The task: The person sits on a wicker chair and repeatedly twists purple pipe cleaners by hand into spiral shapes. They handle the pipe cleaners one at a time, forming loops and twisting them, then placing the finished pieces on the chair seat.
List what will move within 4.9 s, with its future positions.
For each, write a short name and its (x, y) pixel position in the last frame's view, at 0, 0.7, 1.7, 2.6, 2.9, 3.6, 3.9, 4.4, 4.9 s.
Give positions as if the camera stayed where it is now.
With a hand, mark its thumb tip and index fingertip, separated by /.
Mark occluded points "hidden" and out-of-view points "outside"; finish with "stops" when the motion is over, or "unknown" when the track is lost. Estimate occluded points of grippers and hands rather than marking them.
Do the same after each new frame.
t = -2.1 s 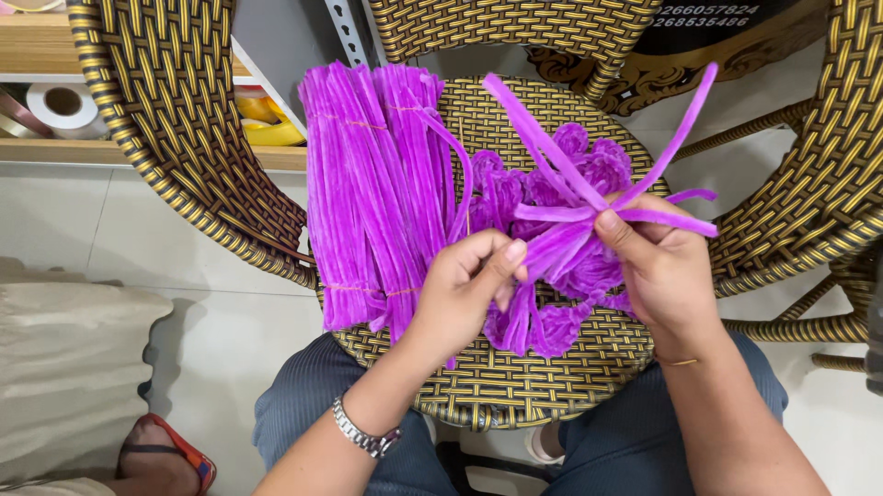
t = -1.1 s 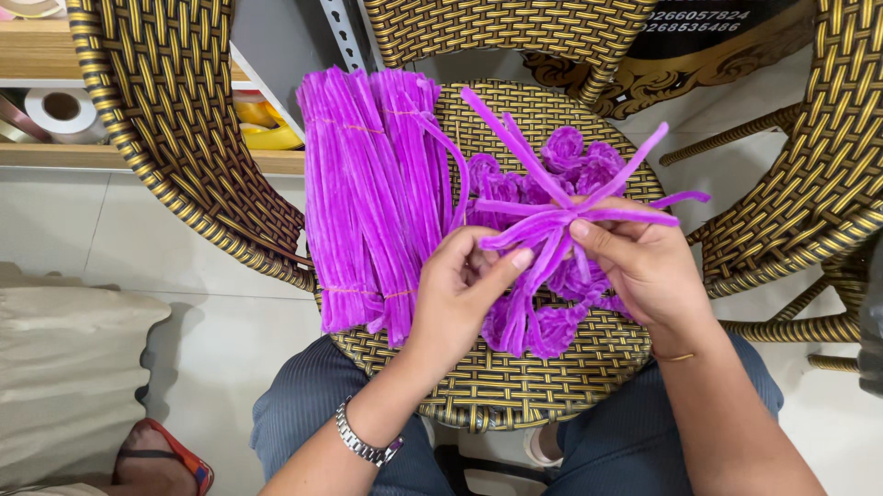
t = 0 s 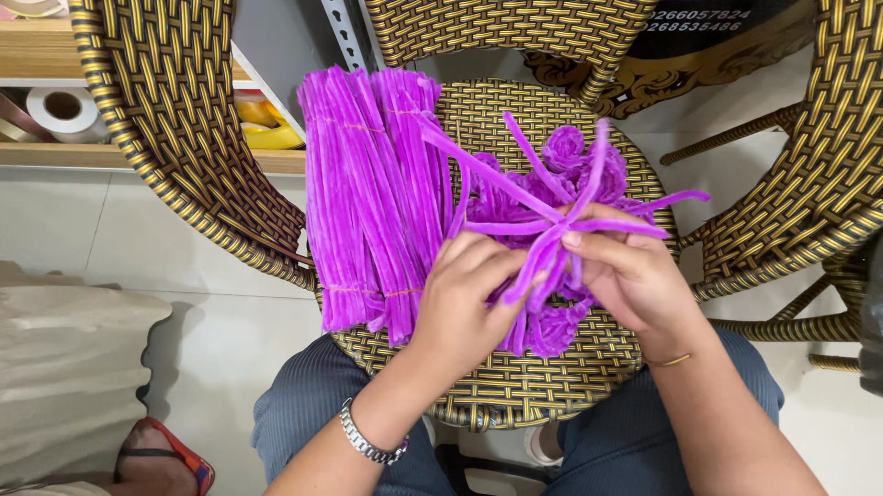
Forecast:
star-shaped bunch of purple pipe cleaners: (563, 229) (568, 245) (573, 228) (565, 215) (561, 228) (564, 231) (561, 225) (536, 239) (526, 256)
left hand: (536, 275)/(536, 261) (541, 287)/(525, 283) (525, 290)/(508, 281) (528, 255)/(527, 263) (549, 272)/(541, 279) (533, 258)/(528, 281) (555, 285)/(539, 257) (536, 273)/(522, 276) (540, 268)/(525, 255)
right hand: (568, 240)/(555, 222) (547, 255)/(539, 226) (559, 233)/(572, 227) (575, 239)/(563, 195) (566, 249)/(543, 206) (572, 263)/(548, 213) (574, 257)/(559, 219) (564, 258)/(547, 228) (545, 270)/(521, 240)

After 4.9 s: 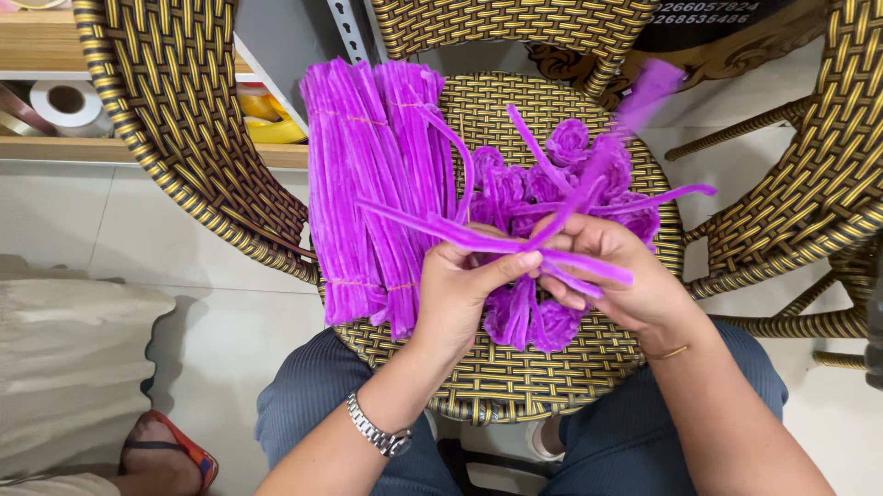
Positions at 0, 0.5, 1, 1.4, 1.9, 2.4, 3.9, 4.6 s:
star-shaped bunch of purple pipe cleaners: (530, 249) (515, 236) (530, 240) (527, 259) (528, 240) (538, 243) (568, 214) (592, 204)
left hand: (544, 262)/(529, 249) (536, 243)/(514, 222) (526, 237)/(520, 231) (520, 249)/(513, 241) (517, 240)/(516, 220) (526, 249)/(527, 228) (539, 264)/(524, 235) (542, 261)/(534, 279)
right hand: (548, 264)/(525, 234) (538, 315)/(530, 194) (547, 243)/(534, 231) (591, 293)/(527, 263) (524, 271)/(528, 247) (541, 256)/(524, 232) (561, 218)/(560, 215) (591, 204)/(591, 191)

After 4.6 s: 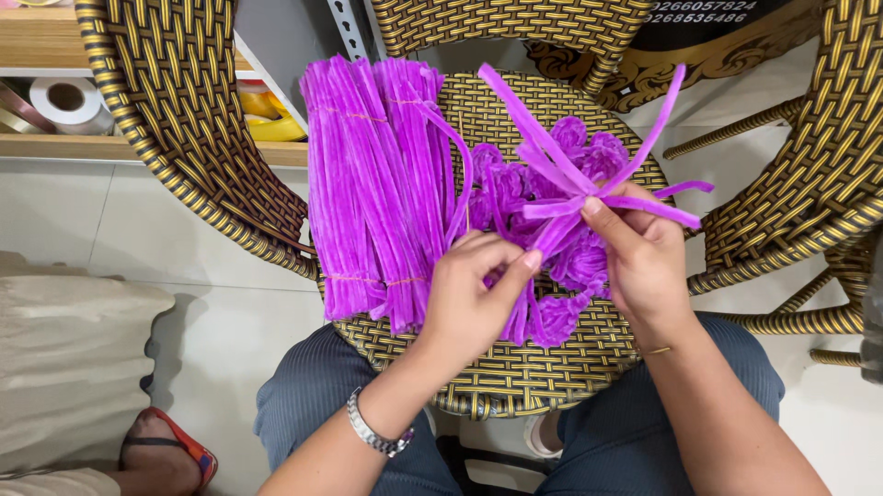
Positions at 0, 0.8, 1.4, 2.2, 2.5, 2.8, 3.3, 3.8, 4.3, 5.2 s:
star-shaped bunch of purple pipe cleaners: (590, 200) (583, 197) (536, 227) (562, 206) (569, 202) (550, 219) (527, 235) (513, 227) (525, 262) (556, 225)
left hand: (541, 256)/(533, 275) (524, 241)/(530, 265) (524, 229)/(520, 219) (547, 255)/(523, 206) (531, 258)/(524, 242) (508, 231)/(475, 189) (532, 247)/(524, 238) (515, 233)/(507, 228) (523, 276)/(520, 263) (542, 250)/(554, 213)
right hand: (590, 201)/(589, 188) (585, 203)/(583, 189) (538, 233)/(536, 217) (559, 212)/(560, 200) (567, 208)/(570, 195) (552, 227)/(549, 209) (539, 246)/(536, 224) (610, 191)/(575, 189) (533, 255)/(527, 258) (558, 225)/(559, 227)

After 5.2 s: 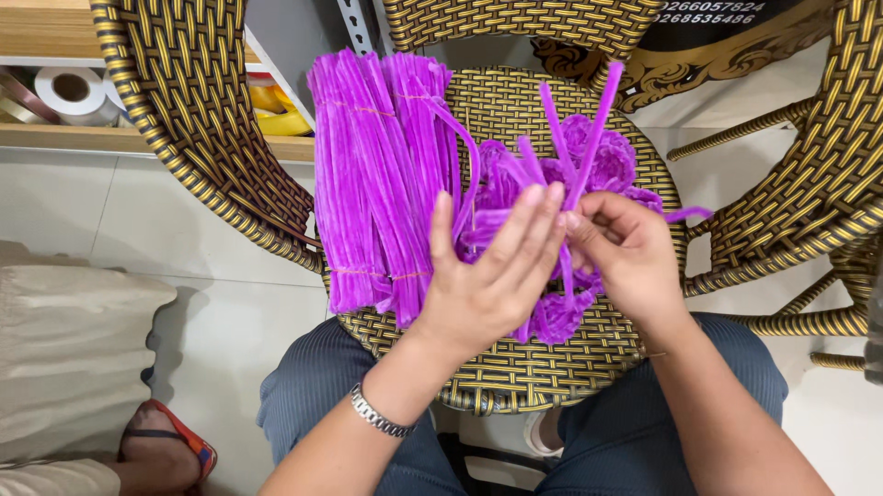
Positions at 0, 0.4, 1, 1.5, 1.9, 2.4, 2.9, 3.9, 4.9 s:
star-shaped bunch of purple pipe cleaners: (564, 220) (558, 246) (544, 273) (571, 220) (553, 237) (551, 235) (547, 233) (536, 250) (565, 225)
left hand: (551, 245)/(564, 209) (542, 272)/(555, 254) (540, 271)/(549, 280) (553, 292)/(568, 209) (549, 240)/(542, 251) (549, 248)/(542, 232) (550, 252)/(540, 230) (549, 301)/(529, 211) (451, 230)/(445, 229)
right hand: (566, 222)/(566, 223) (560, 250)/(561, 247) (551, 267)/(538, 277) (576, 210)/(572, 212) (556, 231)/(554, 229) (557, 223)/(566, 210) (556, 224)/(552, 209) (542, 256)/(539, 248) (493, 269)/(478, 225)

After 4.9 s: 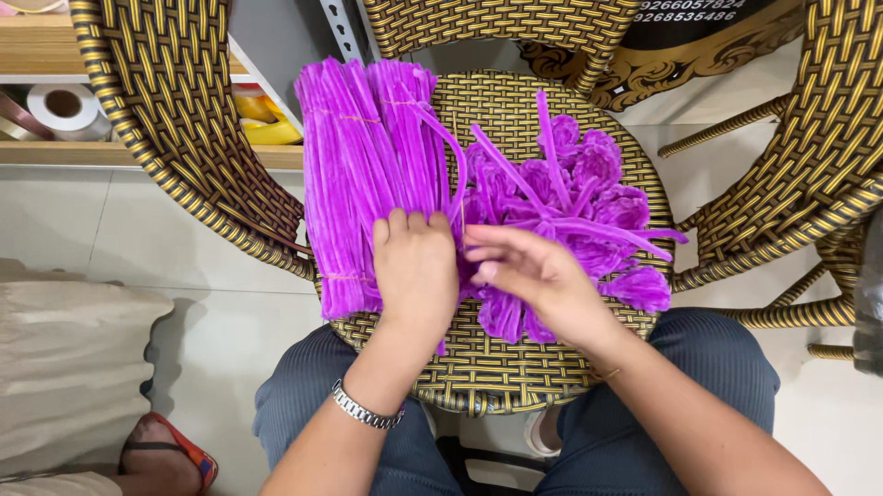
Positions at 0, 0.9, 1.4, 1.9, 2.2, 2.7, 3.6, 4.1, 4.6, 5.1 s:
pair of purple pipe cleaners: hidden (532, 227) (550, 216) (559, 239) (561, 217) (549, 85) (459, 129) (466, 126) (444, 148) (422, 152)
left hand: (441, 233)/(435, 232) (482, 294)/(498, 271) (488, 240)/(511, 237) (509, 281)/(512, 308) (494, 259)/(486, 283) (488, 228)/(506, 233) (476, 208)/(489, 213) (471, 214)/(480, 220) (494, 239)/(491, 247) (481, 234)/(492, 238)
right hand: (481, 271)/(465, 227) (535, 229)/(534, 216) (604, 193)/(568, 195) (650, 177)/(638, 152) (678, 156)/(677, 154) (656, 165)/(652, 135) (505, 249)/(488, 252) (504, 264)/(486, 259) (499, 268)/(504, 234) (504, 277)/(491, 270)

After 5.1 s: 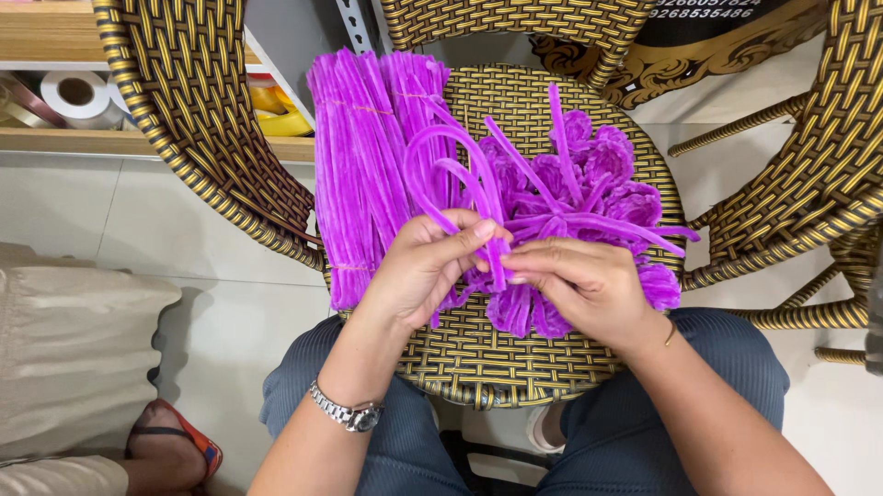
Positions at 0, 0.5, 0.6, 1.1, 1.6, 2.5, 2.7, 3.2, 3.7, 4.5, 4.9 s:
pair of purple pipe cleaners: (435, 145) (420, 142) (400, 139) (411, 138) (412, 136) (486, 87) (484, 99) (429, 107) (434, 117) (450, 154) (398, 134)
left hand: (492, 228)/(502, 232) (496, 220)/(499, 226) (487, 210)/(490, 217) (497, 221)/(498, 221) (494, 221)/(497, 222) (453, 195)/(464, 210) (504, 218)/(504, 205) (497, 215)/(498, 220) (505, 221)/(514, 225) (543, 257)/(529, 251) (515, 224)/(510, 230)
right hand: (514, 271)/(501, 264) (511, 264)/(503, 257) (502, 275)/(502, 244) (511, 251)/(503, 240) (521, 253)/(505, 234) (568, 208)/(561, 186) (547, 225)/(539, 206) (502, 270)/(519, 222) (504, 255)/(515, 233) (520, 280)/(508, 283) (512, 256)/(501, 260)

